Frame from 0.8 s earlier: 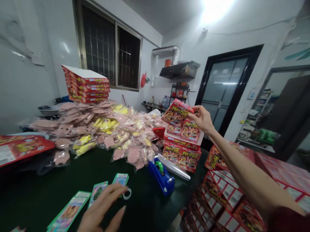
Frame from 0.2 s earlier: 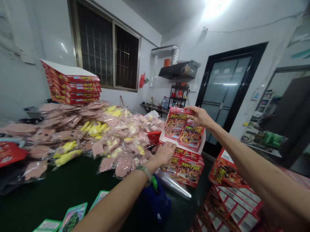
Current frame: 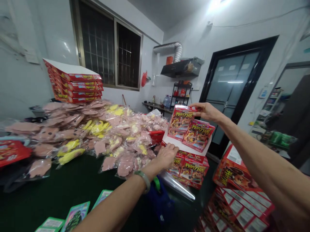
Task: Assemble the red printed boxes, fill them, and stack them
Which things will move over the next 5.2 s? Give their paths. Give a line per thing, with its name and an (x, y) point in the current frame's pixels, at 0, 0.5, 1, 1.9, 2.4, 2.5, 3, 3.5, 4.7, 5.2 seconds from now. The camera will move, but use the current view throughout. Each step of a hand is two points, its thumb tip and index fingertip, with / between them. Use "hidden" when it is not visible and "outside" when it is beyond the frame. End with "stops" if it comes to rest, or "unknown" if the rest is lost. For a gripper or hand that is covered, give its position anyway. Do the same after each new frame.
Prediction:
assembled red printed box: (180, 123) (176, 131) hidden hidden hidden hidden hidden hidden hidden (109, 192)
right hand: (191, 114)/(187, 109) (184, 126)/(182, 118) (94, 187)/(95, 178) unknown

